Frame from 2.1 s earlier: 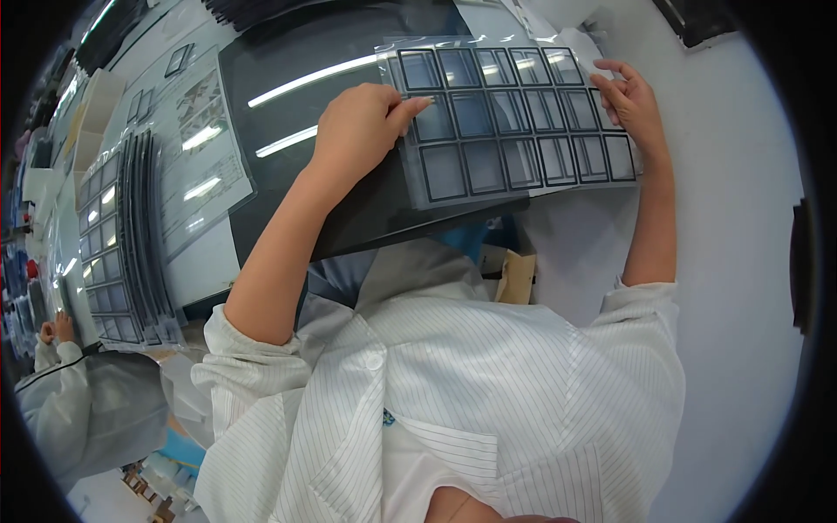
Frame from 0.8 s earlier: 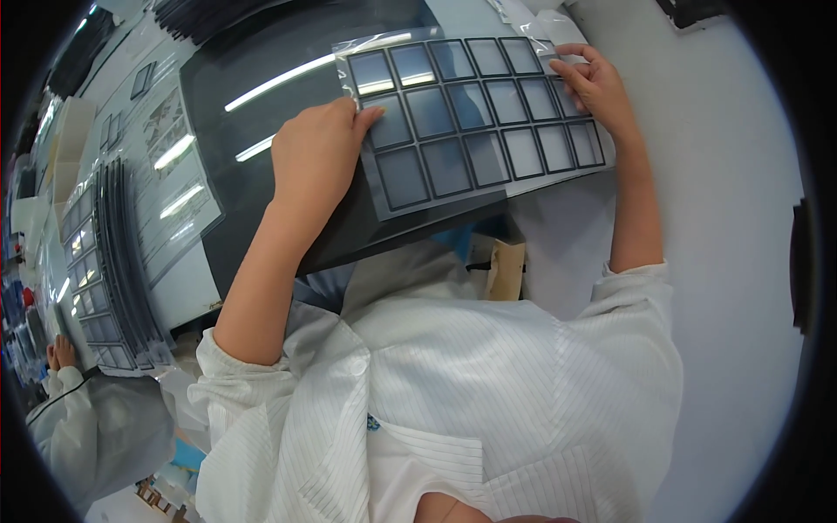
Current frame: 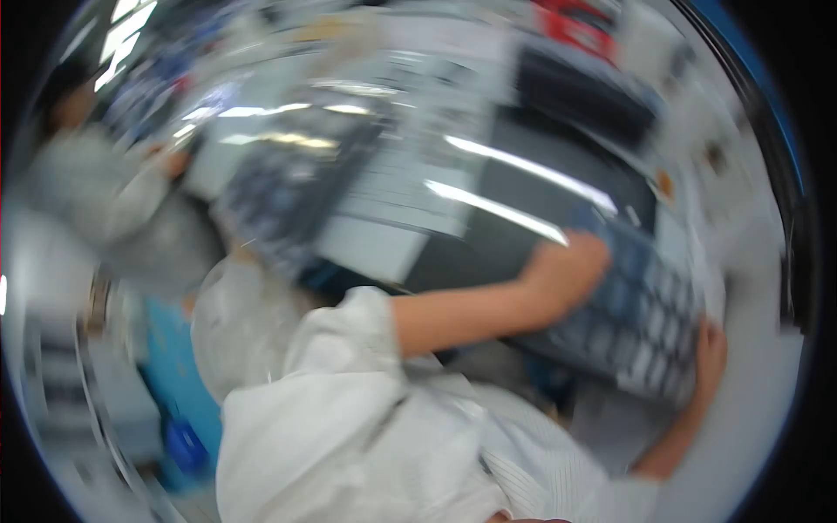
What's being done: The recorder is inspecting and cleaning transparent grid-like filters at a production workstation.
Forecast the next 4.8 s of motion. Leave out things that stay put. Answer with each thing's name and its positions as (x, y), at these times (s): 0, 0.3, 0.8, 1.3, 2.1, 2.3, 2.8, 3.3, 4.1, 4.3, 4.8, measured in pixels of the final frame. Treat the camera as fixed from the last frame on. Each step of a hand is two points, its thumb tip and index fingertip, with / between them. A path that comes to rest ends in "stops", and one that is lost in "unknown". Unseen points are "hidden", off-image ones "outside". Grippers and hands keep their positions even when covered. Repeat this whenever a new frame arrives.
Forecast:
transparent sheet with black grid frames: (628, 311) (635, 305) (640, 296) (659, 303) (508, 308) (504, 307) (489, 315) (468, 313) (458, 310) stops
small craft knife: hidden hidden hidden hidden hidden hidden (709, 234) (514, 295) (398, 300) (393, 301) (382, 298)
left hand: (591, 271)/(589, 262) (601, 264)/(599, 253) (611, 266)/(607, 223) (622, 282)/(616, 260) (420, 285)/(417, 282) (426, 281)/(422, 279) (405, 295)/(406, 285) (395, 317)/(393, 256) (395, 318)/(410, 270) stops
right hand: (704, 324)/(704, 340) (706, 318)/(709, 321) (708, 310)/(712, 328) (716, 316)/(714, 337) (678, 262)/(679, 266) (691, 243)/(696, 247) (702, 237)/(708, 240) (518, 300)/(515, 288) (412, 306)/(401, 297) (409, 306)/(398, 297) (399, 303)/(399, 298)

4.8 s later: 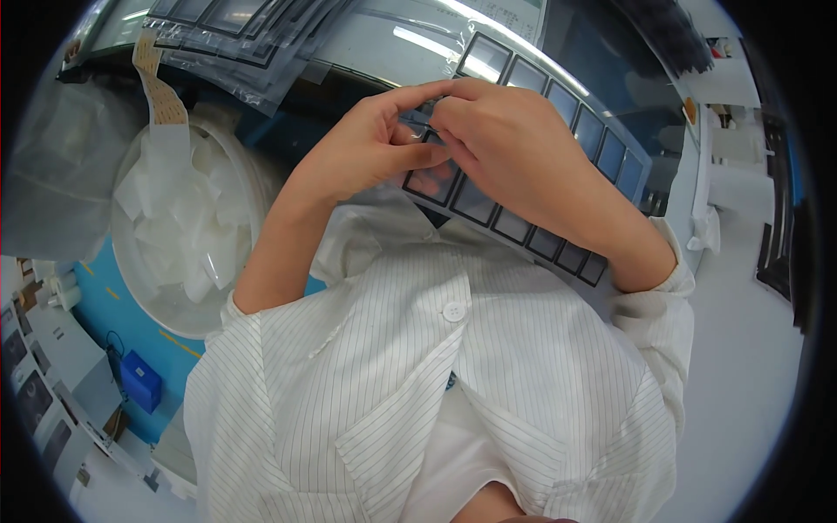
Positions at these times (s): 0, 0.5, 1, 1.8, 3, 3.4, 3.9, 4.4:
transparent sheet with black grid frames: (534, 154) (529, 154) (523, 152) (539, 162) (552, 154) stops
small craft knife: (429, 128) (481, 148) (547, 186) (617, 239) (652, 208) (621, 254) (624, 262) (632, 259)
left hand: (446, 157)/(456, 97) (447, 160)/(453, 95) (446, 158)/(449, 94) (443, 153)/(441, 90) (449, 108)/(444, 70) (440, 104)/(414, 68) (441, 115)/(415, 69) (441, 116)/(413, 69)
right hand: (455, 138)/(458, 130) (495, 155)/(490, 145) (550, 191)/(548, 180) (620, 243)/(620, 235) (623, 227)/(633, 215) (603, 245)/(600, 268) (604, 249)/(600, 261) (607, 247)/(606, 257)

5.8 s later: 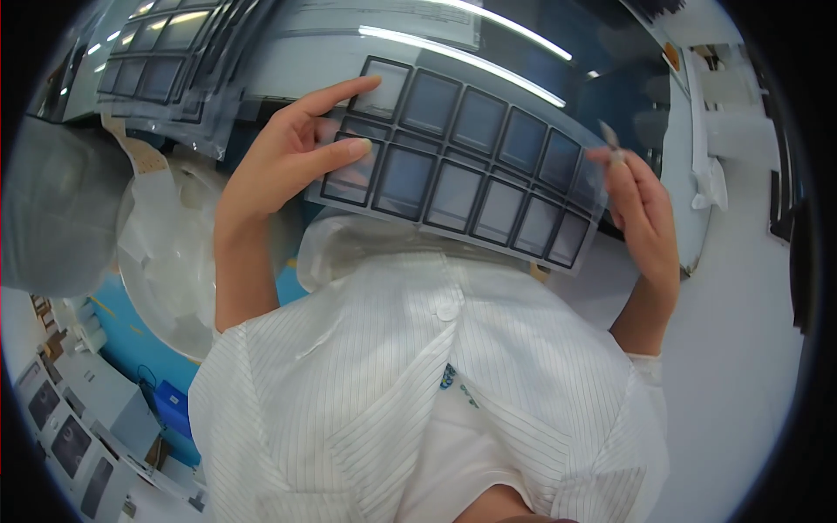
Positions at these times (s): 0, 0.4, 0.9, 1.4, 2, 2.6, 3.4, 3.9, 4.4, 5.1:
transparent sheet with black grid frames: (464, 160) (444, 163) (428, 166) (433, 173) (427, 161) (439, 155) (384, 196) (405, 202) (498, 118) hidden
small craft knife: (612, 144) (445, 125) (385, 113) (406, 117) (430, 123) (547, 178) (626, 168) (661, 165) stops
left hand: (361, 149)/(368, 89) (372, 155)/(380, 84) (374, 155)/(383, 83) (372, 152)/(379, 89) (374, 147)/(379, 77) (364, 147)/(371, 77) (373, 201)/(393, 112) (219, 161)/(239, 75) (399, 123)/(444, 42) unknown
right hand: (603, 176)/(596, 180) (430, 125)/(402, 109) (395, 119)/(371, 108) (380, 114)/(373, 107) (447, 133)/(428, 121) (562, 184)/(550, 172) (623, 188)/(633, 149) (496, 260)/(477, 204) (528, 199)/(550, 115) unknown

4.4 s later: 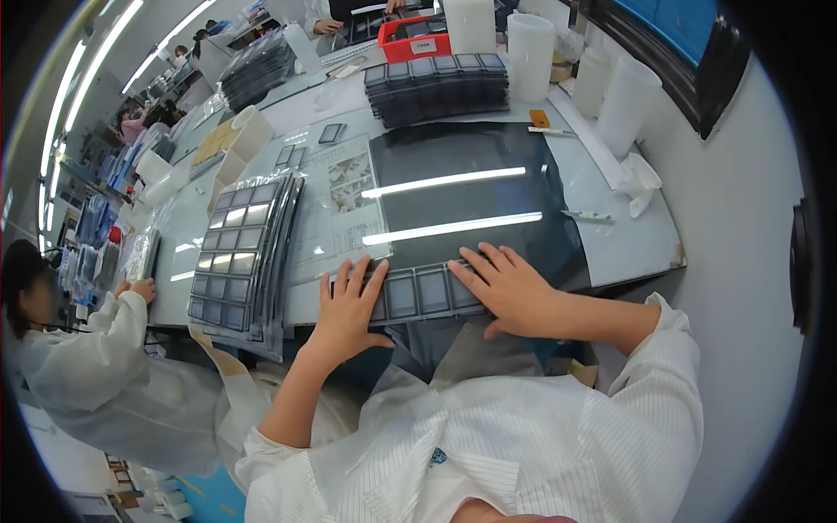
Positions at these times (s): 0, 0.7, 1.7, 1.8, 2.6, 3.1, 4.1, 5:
transparent sheet with black grid frames: (421, 292) (426, 38) (431, 64) (429, 63) (430, 66) (430, 66) (430, 66) hidden
transparent sheet with black grid frames: (235, 251) (235, 251) (235, 251) (235, 251) (235, 251) (221, 260) (295, 259) (466, 273)
left hand: (379, 319)/(374, 263) (375, 66)/(383, 47) (401, 105)/(390, 73) (399, 104)/(388, 72) (357, 206)/(357, 194) (285, 194)/(267, 198) (275, 282)/(219, 294) (393, 291)/(390, 290)
right hand: (487, 326)/(461, 264) (491, 38)/(472, 24) (477, 86)/(456, 55) (475, 85)/(453, 54) (502, 177)/(466, 143) unknown

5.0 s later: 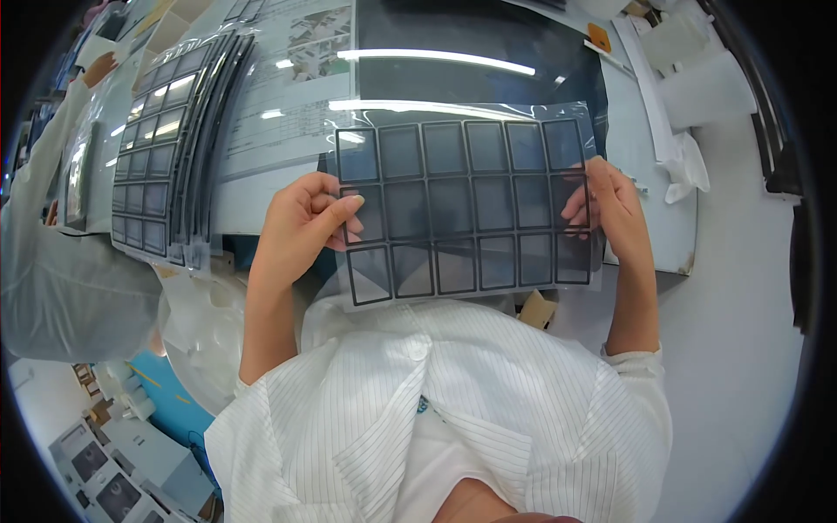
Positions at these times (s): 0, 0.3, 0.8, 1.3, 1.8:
transparent sheet with black grid frames: (464, 207) (475, 211) (491, 225) stops
left hand: (353, 200)/(349, 195) (360, 195)/(359, 199) (384, 206)/(375, 215) (380, 210)/(372, 215) (370, 208)/(368, 211)
right hand: (591, 159)/(572, 183) (615, 174)/(602, 197) (638, 200)/(625, 216) (634, 199)/(625, 229) (631, 198)/(620, 230)

